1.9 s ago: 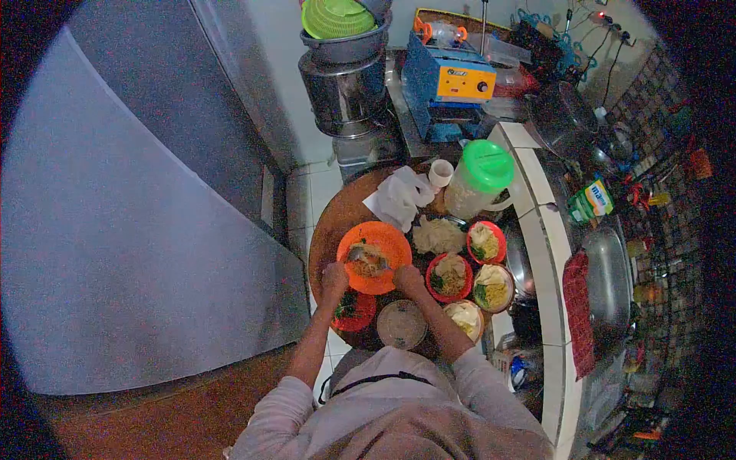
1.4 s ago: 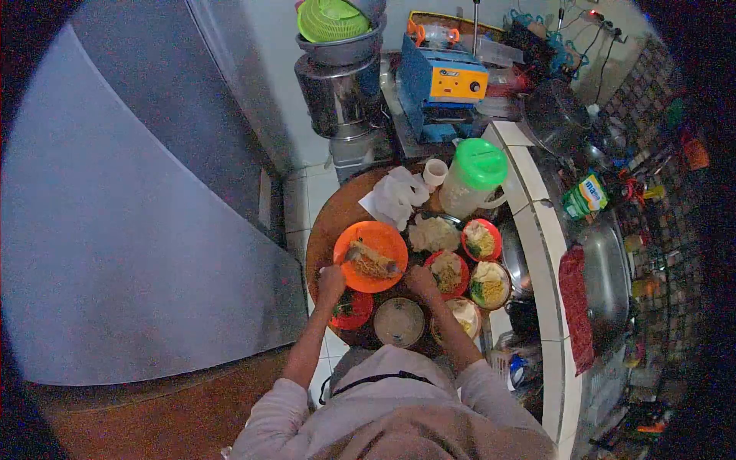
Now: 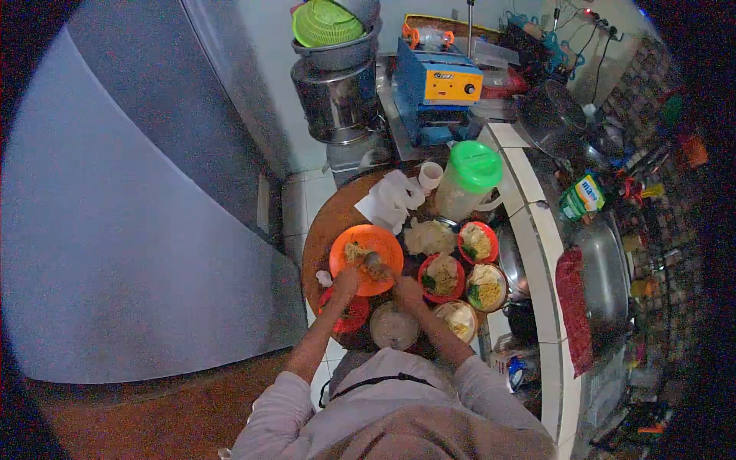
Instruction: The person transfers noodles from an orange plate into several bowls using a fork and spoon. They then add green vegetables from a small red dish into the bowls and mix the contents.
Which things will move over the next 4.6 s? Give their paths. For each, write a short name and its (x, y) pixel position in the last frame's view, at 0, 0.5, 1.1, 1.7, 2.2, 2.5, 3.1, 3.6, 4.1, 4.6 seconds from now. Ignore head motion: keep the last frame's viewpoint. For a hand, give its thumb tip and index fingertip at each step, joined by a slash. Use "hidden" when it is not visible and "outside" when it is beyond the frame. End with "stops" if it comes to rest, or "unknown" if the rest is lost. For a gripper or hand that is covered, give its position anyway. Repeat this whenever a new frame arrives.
metal spoon: (363, 264) (353, 254) (352, 280) (352, 282) (345, 265) (344, 262) (348, 268) (374, 327) (381, 329) (382, 321)
metal fork: (385, 270) (386, 277) (395, 270) (383, 280) (387, 258) (390, 253) (394, 263) (413, 330) (413, 331) (415, 323)
large clump of noodles: (377, 268) (375, 275) (376, 272) (369, 268) (366, 246) (366, 243) (372, 250) (396, 324) (396, 322) (397, 314)
left hand: (354, 275)/(354, 274) (341, 267)/(339, 270) (341, 295)/(341, 294) (348, 297)/(348, 298) (336, 283)/(333, 282) (335, 283)/(333, 283) (336, 294)/(336, 289) (361, 341)/(359, 341) (365, 333)/(364, 334) (373, 322)/(370, 322)
right hand: (396, 283)/(397, 273) (399, 289)/(396, 282) (406, 282)/(403, 269) (388, 284)/(388, 283) (395, 265)/(393, 259) (399, 261)/(397, 255) (407, 273)/(402, 265) (422, 337)/(419, 331) (425, 336)/(426, 331) (422, 325)/(422, 314)

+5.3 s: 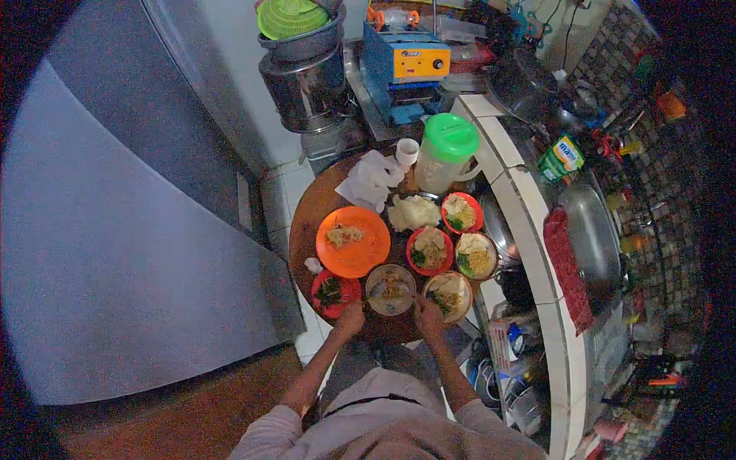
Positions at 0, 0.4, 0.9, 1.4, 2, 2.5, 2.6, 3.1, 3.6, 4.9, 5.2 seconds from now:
right hand: (417, 303)/(418, 294) (420, 312)/(418, 303) (411, 309)/(411, 302) (413, 303)/(410, 295) (411, 314)/(410, 310) (412, 304)/(413, 296) (411, 301)/(412, 292) (400, 303)/(400, 298) (414, 304)/(412, 298) (414, 317)/(411, 309) (416, 316)/(413, 308)

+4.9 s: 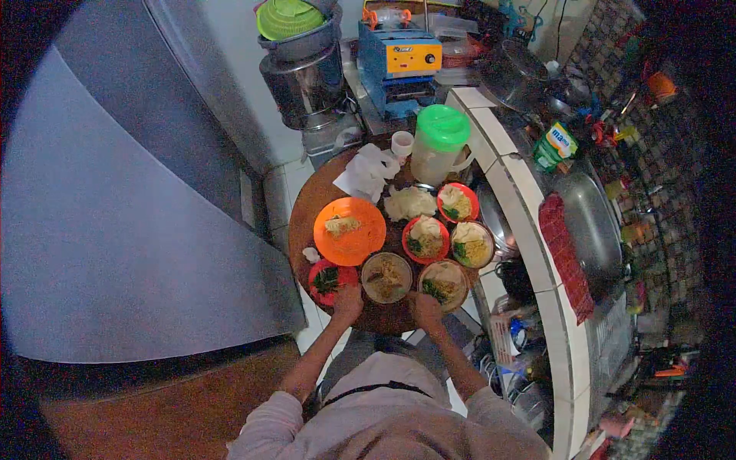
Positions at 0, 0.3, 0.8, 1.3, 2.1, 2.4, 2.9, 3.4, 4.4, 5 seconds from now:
metal spoon: (368, 282) (374, 285) (380, 281) (378, 281) (378, 282) (368, 283) (366, 279) (339, 263) (326, 233) (325, 229)
metal fork: (404, 293) (405, 293) (401, 294) (409, 289) (405, 289) (406, 282) (408, 280) (392, 269) (361, 227) (372, 230)
left hand: (357, 293)/(357, 287) (362, 297)/(361, 293) (368, 292)/(366, 292) (369, 290)/(368, 287) (370, 292)/(368, 287) (353, 297)/(354, 289) (348, 297)/(349, 289) (327, 277)/(327, 280) (317, 249)/(316, 241) (320, 245)/(318, 239)
right hand: (409, 304)/(406, 296) (412, 303)/(408, 295) (409, 304)/(408, 298) (413, 297)/(413, 295) (409, 303)/(411, 298) (411, 296)/(412, 294) (418, 287)/(418, 283) (396, 269)/(399, 269) (374, 244)/(367, 228) (383, 243)/(382, 236)

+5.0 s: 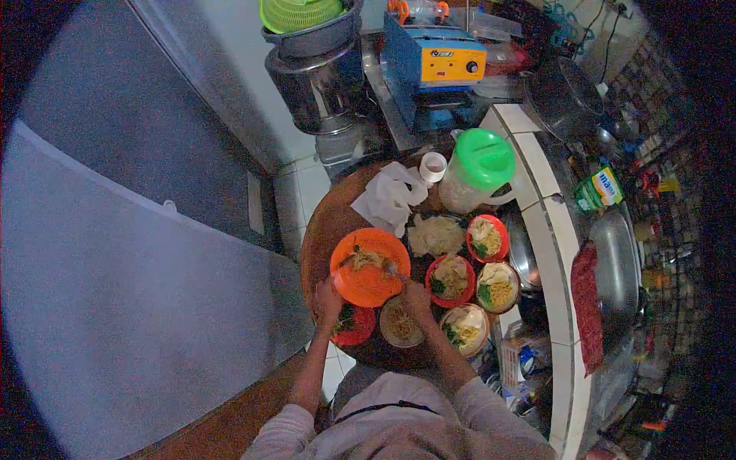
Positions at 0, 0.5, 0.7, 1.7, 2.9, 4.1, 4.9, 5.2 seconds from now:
metal spoon: (342, 266) (351, 270) (351, 270) (346, 266) (364, 282) (396, 338) (391, 338) (386, 330)
metal fork: (394, 273) (389, 276) (390, 274) (400, 277) (397, 288) (428, 337) (429, 331) (424, 340)
small clump of noodles: (377, 261) (378, 268) (380, 268) (394, 272) (385, 273) hidden hidden hidden
left hand: (336, 285)/(333, 276) (345, 292)/(343, 281) (346, 291)/(343, 280) (336, 284)/(334, 277) (354, 310)/(352, 301) (379, 352)/(379, 344) (377, 349)/(375, 347) (372, 346)/(369, 344)
right hand: (406, 289)/(404, 279) (401, 290)/(398, 283) (406, 292)/(402, 283) (412, 291)/(409, 282) (409, 297)/(401, 293) (435, 348)/(443, 346) (437, 341)/(442, 337) (432, 347)/(434, 339)

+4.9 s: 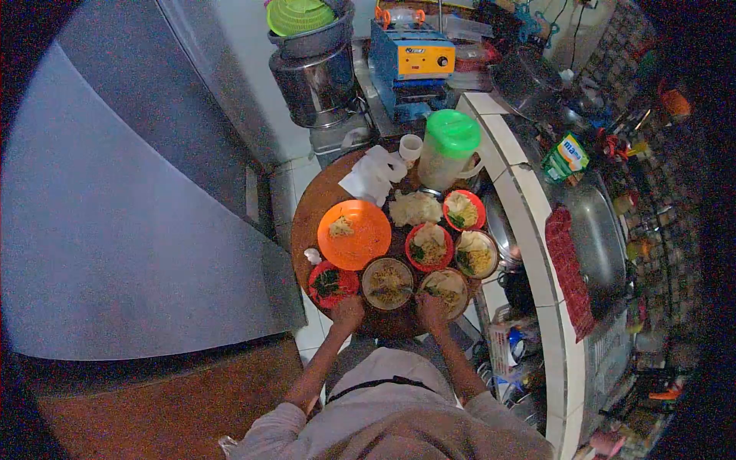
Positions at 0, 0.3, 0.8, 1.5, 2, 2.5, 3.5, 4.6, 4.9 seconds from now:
metal fork: (409, 291) (404, 296) (406, 292) (406, 293) (403, 288) (410, 289) (400, 302) (393, 292) (394, 293)
right hand: (417, 300)/(422, 298) (412, 303)/(414, 296) (415, 298)/(414, 295) (416, 301)/(417, 301) (411, 303)/(412, 295) (419, 295)/(419, 290) (406, 305)/(410, 303) (402, 301)/(405, 298) (400, 301)/(403, 298)

